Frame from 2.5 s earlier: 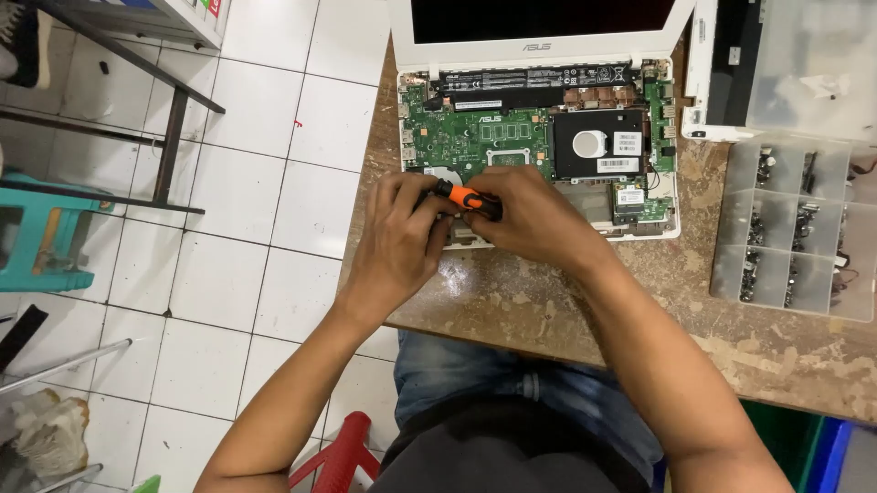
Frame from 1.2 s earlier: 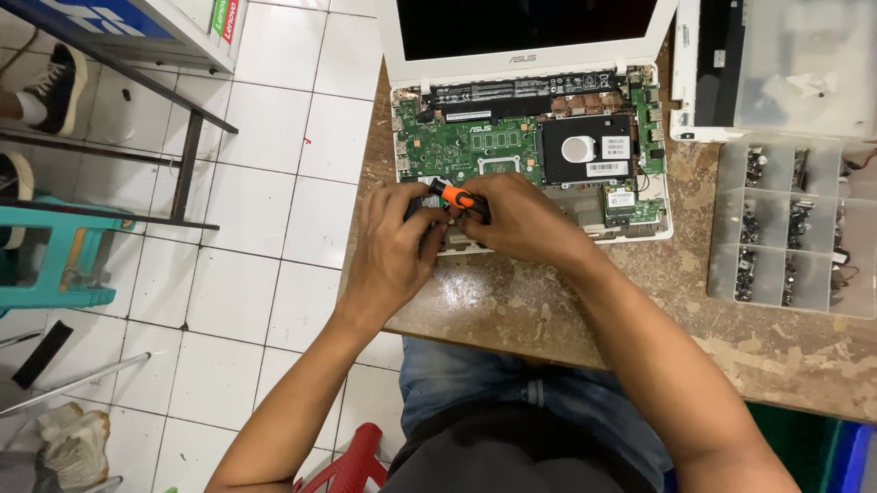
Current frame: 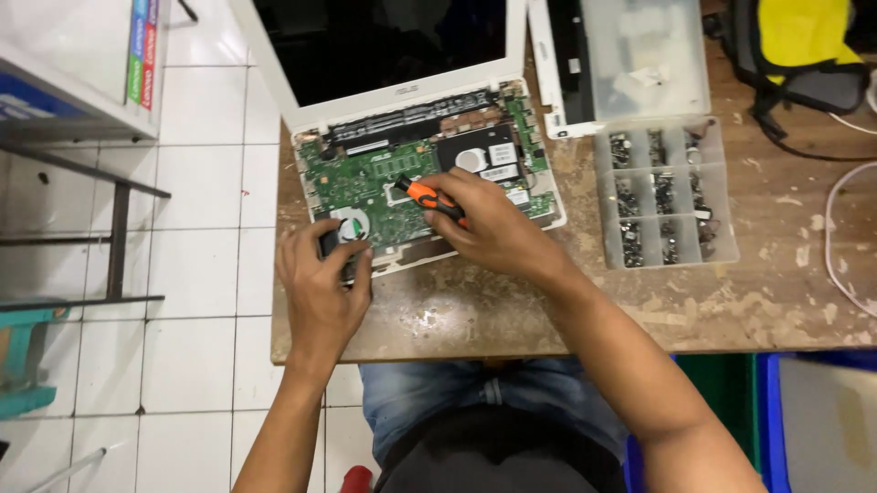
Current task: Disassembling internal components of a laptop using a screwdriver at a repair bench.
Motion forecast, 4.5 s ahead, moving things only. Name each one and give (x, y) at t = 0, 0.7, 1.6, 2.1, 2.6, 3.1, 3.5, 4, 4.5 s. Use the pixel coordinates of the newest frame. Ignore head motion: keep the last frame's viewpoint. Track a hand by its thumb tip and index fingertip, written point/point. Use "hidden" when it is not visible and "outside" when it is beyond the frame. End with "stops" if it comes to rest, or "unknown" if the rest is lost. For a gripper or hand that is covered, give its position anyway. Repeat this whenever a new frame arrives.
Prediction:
orange and black screwdriver: (432, 201) (589, 220) (569, 227) (577, 225) (588, 223) (582, 209) (422, 236) (314, 257) (328, 247)
wide black speaker module: hidden (736, 30) (736, 30) (781, 40) outside (849, 31) (606, 108) (477, 165) (482, 140)
narrow black speaker module: hidden hidden hidden hidden outside (703, 206) (505, 249) (370, 253) hidden
left hand: (368, 253)/(363, 253) (584, 206)/(592, 213) (580, 241)/(575, 217) (589, 240)/(584, 219) (598, 238)/(597, 218) (604, 190)/(620, 193) (463, 247)/(437, 244) (371, 259)/(328, 257) (376, 238)/(355, 258)
right hand: (429, 213)/(415, 186) (615, 225)/(620, 204) (722, 62)/(766, 31) (768, 47)/(757, 28) outside (836, 27)/outside (589, 123)/(560, 78) (468, 178)/(446, 135) (456, 188)/(418, 93)

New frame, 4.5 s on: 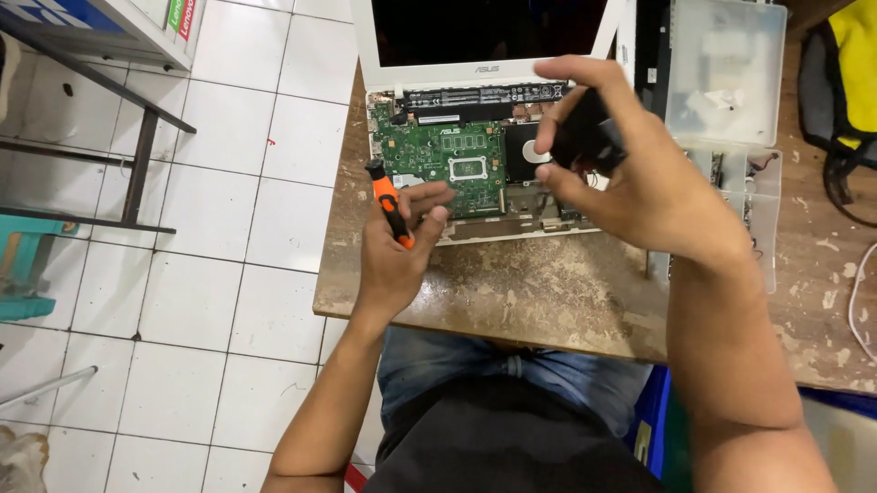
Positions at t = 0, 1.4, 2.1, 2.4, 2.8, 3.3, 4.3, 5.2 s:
orange and black screwdriver: (392, 211) (407, 208) (432, 183) (479, 139) (467, 163) (455, 165) stops
wide black speaker module: (586, 134) (558, 165) (542, 193) (547, 200) (544, 197) (534, 196) (525, 197) (525, 197)
narrow black speaker module: hidden (429, 213) (438, 227) (438, 227) (438, 227) (423, 225) (410, 226) (408, 225)
left hand: (442, 210)/(417, 226) (426, 225)/(405, 233) (445, 195)/(419, 197) (473, 149)/(461, 137) (438, 168)/(440, 152) (418, 240)/(414, 217) (403, 235)/(401, 225) (412, 234)/(388, 229)
right hand: (542, 176)/(538, 77) (560, 139)/(529, 148) (542, 212)/(511, 181) (532, 219)/(523, 171) (534, 218)/(526, 193) (530, 217)/(512, 188) (449, 230)/(443, 220) (438, 226)/(438, 220)

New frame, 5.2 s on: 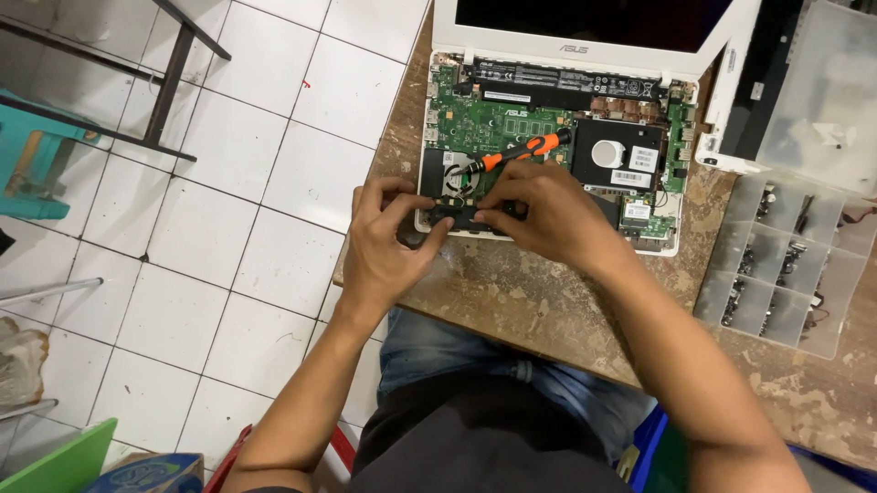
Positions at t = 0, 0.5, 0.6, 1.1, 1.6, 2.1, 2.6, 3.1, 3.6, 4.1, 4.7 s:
left hand: (451, 222)/(426, 213) (449, 217)/(439, 192) (449, 218)/(447, 195) (449, 220)/(450, 207) (445, 219)/(450, 212) (449, 216)/(449, 204) (449, 213)/(453, 202) (447, 213)/(452, 203) (447, 213)/(446, 210) (447, 213)/(449, 188) (448, 206)/(450, 199)
right hand: (481, 219)/(482, 213) (478, 216)/(471, 205) (478, 216)/(471, 199) (467, 209)/(462, 201) (469, 211)/(464, 205) (473, 208)/(464, 205) (474, 211)/(465, 212) (474, 213)/(465, 214) (473, 210)/(463, 208) (470, 212)/(464, 212) (472, 210)/(463, 204)

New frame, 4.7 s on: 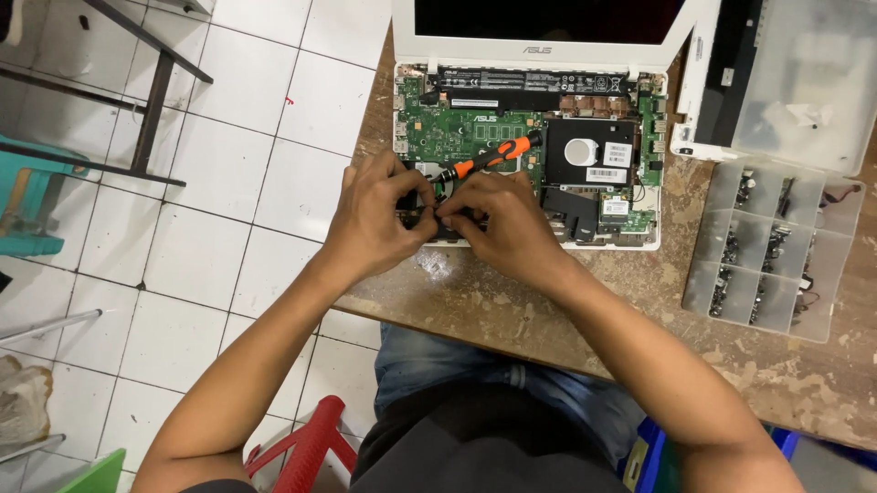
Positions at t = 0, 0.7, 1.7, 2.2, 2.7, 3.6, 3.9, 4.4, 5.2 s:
wide black speaker module: (571, 212) (571, 212) (574, 211) (575, 212) (588, 218) hidden hidden hidden hidden
narrow black speaker module: (430, 223) (435, 226) (466, 229) (452, 229) stops
left hand: (427, 218)/(428, 210) (431, 217)/(424, 210) (486, 231)/(489, 231) (473, 247)/(477, 216) (481, 250)/(483, 225) (477, 249)/(480, 227) stops
right hand: (450, 220)/(440, 215) (451, 218)/(440, 215) (593, 242)/(593, 202) (563, 242)/(580, 203) (568, 225)/(560, 208) (506, 231)/(498, 234) (512, 226)/(498, 231) stops

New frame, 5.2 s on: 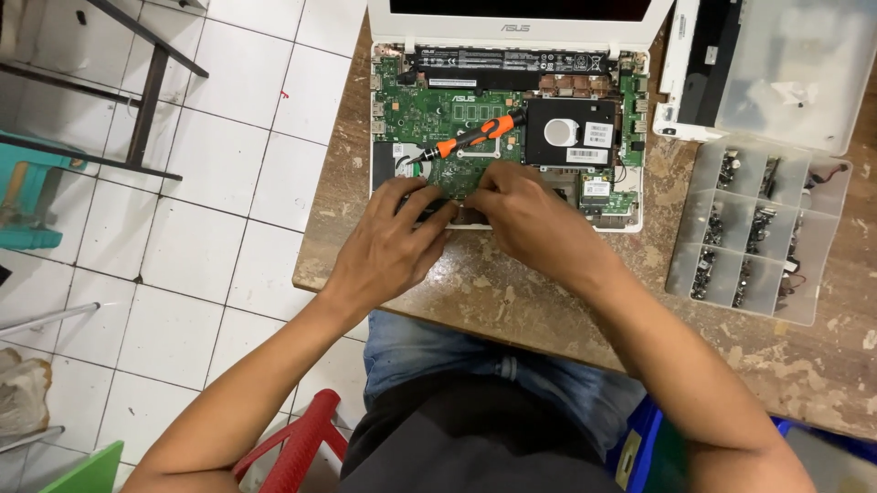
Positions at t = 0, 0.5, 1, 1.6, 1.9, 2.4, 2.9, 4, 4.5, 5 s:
left hand: (450, 229)/(454, 206) (452, 229)/(453, 209) (453, 228)/(457, 203) (454, 229)/(455, 205) (450, 230)/(454, 205) (456, 229)/(455, 204) (445, 227)/(443, 213) (445, 264)/(430, 214) (449, 262)/(428, 216) (457, 262)/(442, 208)
right hand: (489, 206)/(477, 211) (486, 206)/(477, 210) (497, 207)/(476, 210) (500, 200)/(480, 213) (508, 201)/(484, 207) (502, 201)/(479, 212) (496, 205)/(477, 215) (476, 214)/(471, 210) (454, 213)/(446, 208) (464, 202)/(450, 189)

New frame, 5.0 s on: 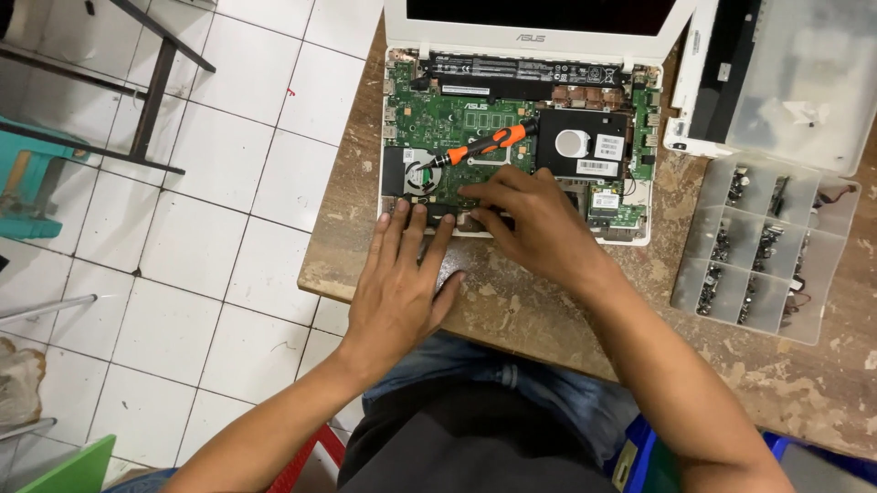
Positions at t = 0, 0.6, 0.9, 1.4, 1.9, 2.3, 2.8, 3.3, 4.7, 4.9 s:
left hand: (464, 271)/(452, 217) (477, 261)/(461, 212) (476, 259)/(460, 214) (480, 265)/(461, 216) (488, 276)/(462, 216) (494, 284)/(462, 214) (498, 291)/(461, 215) (498, 289)/(459, 215) (489, 281)/(470, 213) (489, 275)/(471, 216)
right hand: (474, 211)/(461, 199) (502, 212)/(480, 217) (500, 207)/(480, 218) (486, 217)/(479, 213) (478, 211)/(471, 205) (475, 211)/(466, 205) (483, 214)/(479, 210) (477, 217)/(477, 223) (499, 217)/(484, 224) (498, 225)/(487, 223)

